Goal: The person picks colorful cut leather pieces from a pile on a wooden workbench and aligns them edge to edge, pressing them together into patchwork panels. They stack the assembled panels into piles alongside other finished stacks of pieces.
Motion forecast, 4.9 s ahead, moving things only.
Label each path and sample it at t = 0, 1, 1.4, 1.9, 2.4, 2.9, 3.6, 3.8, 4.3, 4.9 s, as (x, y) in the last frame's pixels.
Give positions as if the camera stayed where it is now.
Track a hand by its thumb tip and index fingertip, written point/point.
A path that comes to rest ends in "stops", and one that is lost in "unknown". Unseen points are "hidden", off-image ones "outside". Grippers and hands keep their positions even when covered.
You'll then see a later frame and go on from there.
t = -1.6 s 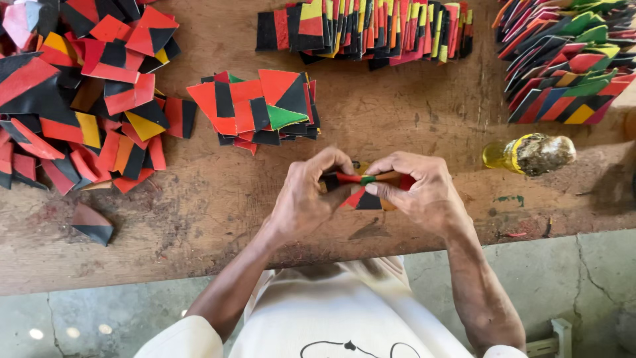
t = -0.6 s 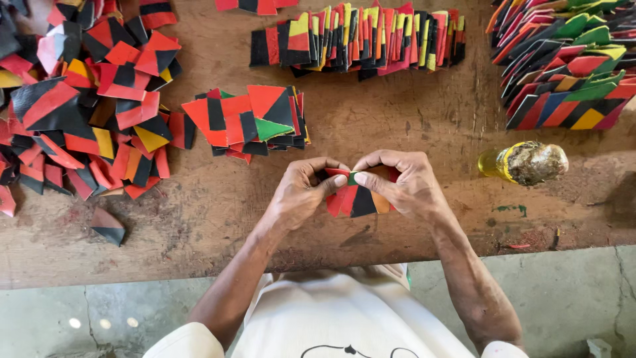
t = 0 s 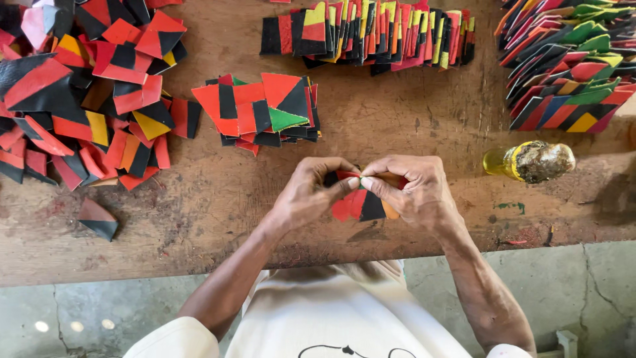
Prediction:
patchwork leather panel with tan stripe: (366, 197) (386, 168) (384, 167) (387, 166) (401, 164) (400, 162) (367, 154) (291, 122) (260, 113) (267, 109)
left hand: (359, 183)/(359, 178) (358, 186)/(357, 154) (359, 190)/(357, 147) (362, 186)/(361, 156) (369, 178)/(375, 163) (368, 173)/(372, 162) (335, 164)/(330, 153) (259, 139)/(237, 115) (255, 113)/(248, 76) (336, 62)/(344, 24)
right hand: (364, 182)/(366, 174) (379, 190)/(383, 171) (376, 188)/(377, 174) (372, 184)/(375, 175) (391, 171)/(391, 161) (385, 167)/(385, 158) (393, 163)/(392, 143) (355, 134)/(357, 115) (313, 124)/(303, 78) (363, 62)/(364, 9)

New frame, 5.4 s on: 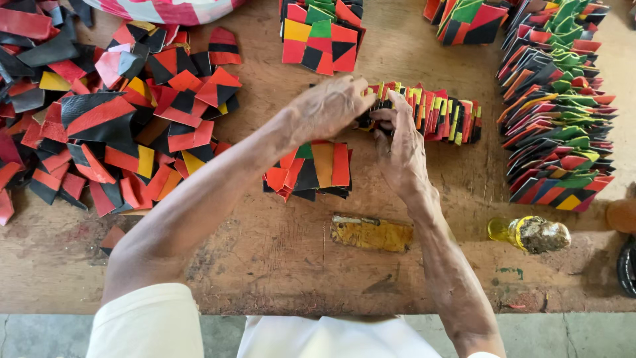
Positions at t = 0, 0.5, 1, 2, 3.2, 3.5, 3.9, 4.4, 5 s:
black and red striped leather strip with green patch: hidden hidden (338, 70) (412, 253) (390, 238) (382, 239) (389, 233) (383, 241) (386, 241)
small maroon and black leather piece: hidden hidden (344, 21) (331, 239) (316, 233) stops
left hand: (352, 112)/(364, 100) (354, 109)/(358, 102) (328, 20)/(336, 8) (333, 239)/(341, 231) (390, 281)/(398, 265) (377, 264)/(386, 237) (384, 251)/(385, 233) (379, 271)/(388, 226) (373, 264)/(384, 236)
right hand: (381, 135)/(392, 92) (374, 131)/(390, 96) (376, 122)/(373, 92) (414, 256)/(413, 238) (432, 246)/(431, 222) (428, 252)/(425, 228) stops

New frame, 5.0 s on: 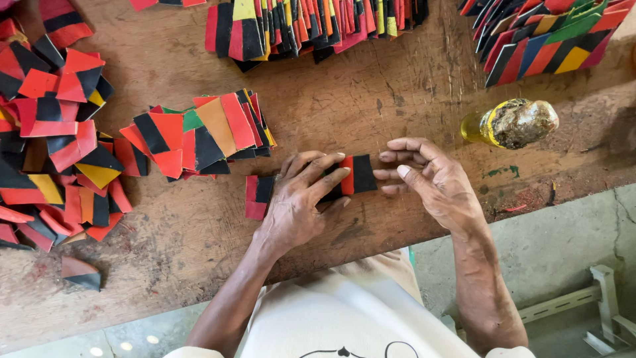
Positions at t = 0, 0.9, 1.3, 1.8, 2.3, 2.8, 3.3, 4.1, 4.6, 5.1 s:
small maroon and black leather piece: (257, 195) (257, 195) (257, 195) hidden hidden hidden (265, 195) (296, 183) stops
left hand: (344, 202)/(345, 171) (348, 205)/(349, 173) (347, 206)/(351, 175) (311, 220)/(305, 164) (314, 207)/(294, 158) (302, 218)/(284, 166) (281, 220)/(265, 177) (307, 211)/(287, 157) stops
right hand: (401, 168)/(391, 144) (396, 173)/(388, 147) (388, 167)/(379, 145) (356, 186)/(347, 163) (335, 204)/(326, 169) (334, 200)/(324, 168) stops

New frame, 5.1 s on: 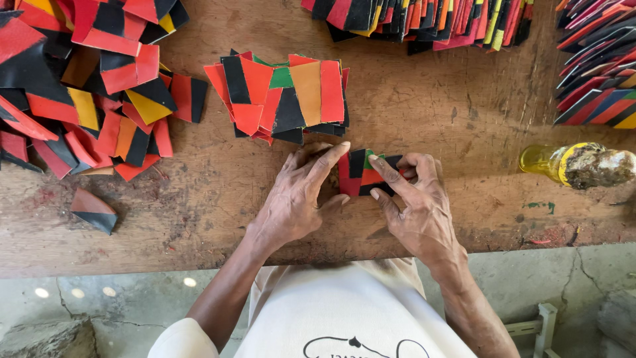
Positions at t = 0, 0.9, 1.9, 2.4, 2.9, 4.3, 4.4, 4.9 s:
black and red striped leather strip with green patch: (388, 171) (387, 169) (400, 188) (401, 191) (400, 182) (413, 186) (414, 178) (439, 161)
small maroon and black leather piece: (351, 173) (349, 168) (361, 176) (363, 180) (367, 163) (362, 185) (365, 183) (378, 158)
left hand: (345, 200)/(346, 143) (340, 185)/(335, 143) (376, 182)/(370, 157) (381, 175)/(379, 150) (380, 159)/(378, 140) (377, 162)/(387, 145) (377, 167)/(380, 127) (388, 175)/(392, 145)
right hand: (374, 195)/(371, 159) (377, 179)/(384, 141) (388, 181)/(389, 165) (389, 175)/(393, 164) (394, 157)/(396, 152) (457, 226)/(423, 155) (477, 211)/(429, 147) (410, 180)/(420, 165)

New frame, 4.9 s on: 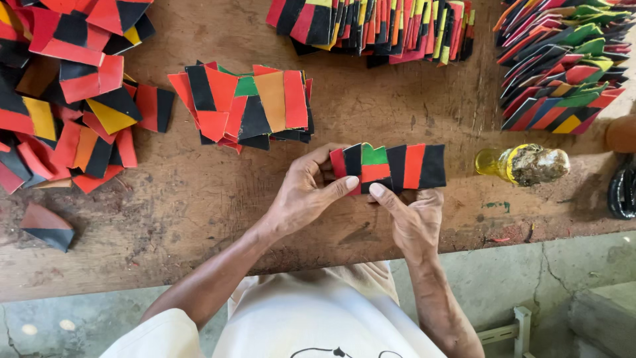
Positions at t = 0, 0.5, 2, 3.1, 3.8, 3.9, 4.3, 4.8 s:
small maroon and black leather piece: (346, 166) (344, 167) (345, 176) (347, 178) (350, 182) (349, 182) (347, 183) (349, 172)
left hand: (355, 181)/(358, 153) (352, 178)/(356, 159) (352, 176)/(357, 171) (352, 176)/(361, 167) (353, 178)/(360, 172) (353, 179)/(358, 175) (351, 176)/(355, 173) (360, 185)/(366, 160)
right hand: (376, 187)/(385, 172) (376, 181)/(381, 170) (370, 175)/(375, 165) (371, 172)/(377, 166) (369, 175)/(377, 165) (369, 175)/(377, 164) (362, 177)/(371, 169) (379, 183)/(386, 168)

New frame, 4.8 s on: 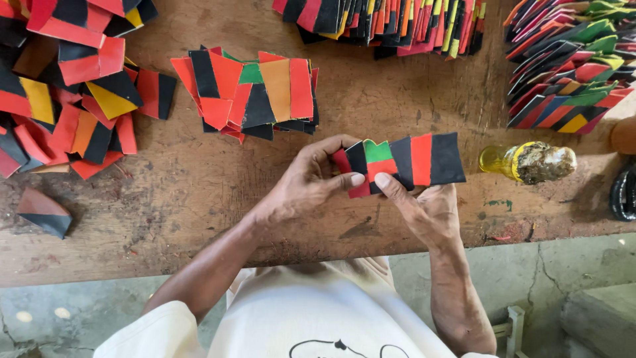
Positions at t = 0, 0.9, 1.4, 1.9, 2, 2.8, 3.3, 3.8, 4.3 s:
small maroon and black leather piece: (352, 165) (348, 161) (345, 160) (349, 161) (349, 162) (347, 159) (347, 158) (356, 145) (345, 149)
left hand: (363, 179)/(370, 154) (358, 176)/(363, 142) (357, 173)/(356, 145) (357, 186)/(362, 161) (360, 187)/(363, 166) (357, 184)/(362, 154) (356, 182)/(361, 153) (361, 174)/(366, 153) (356, 172)/(361, 162)
right hand: (382, 177)/(389, 163) (377, 180)/(381, 164) (371, 176)/(376, 160) (376, 182)/(382, 162) (376, 182)/(381, 162) (374, 179)/(379, 162) (374, 179)/(378, 166) (379, 166)/(385, 153) (364, 172)/(367, 163)

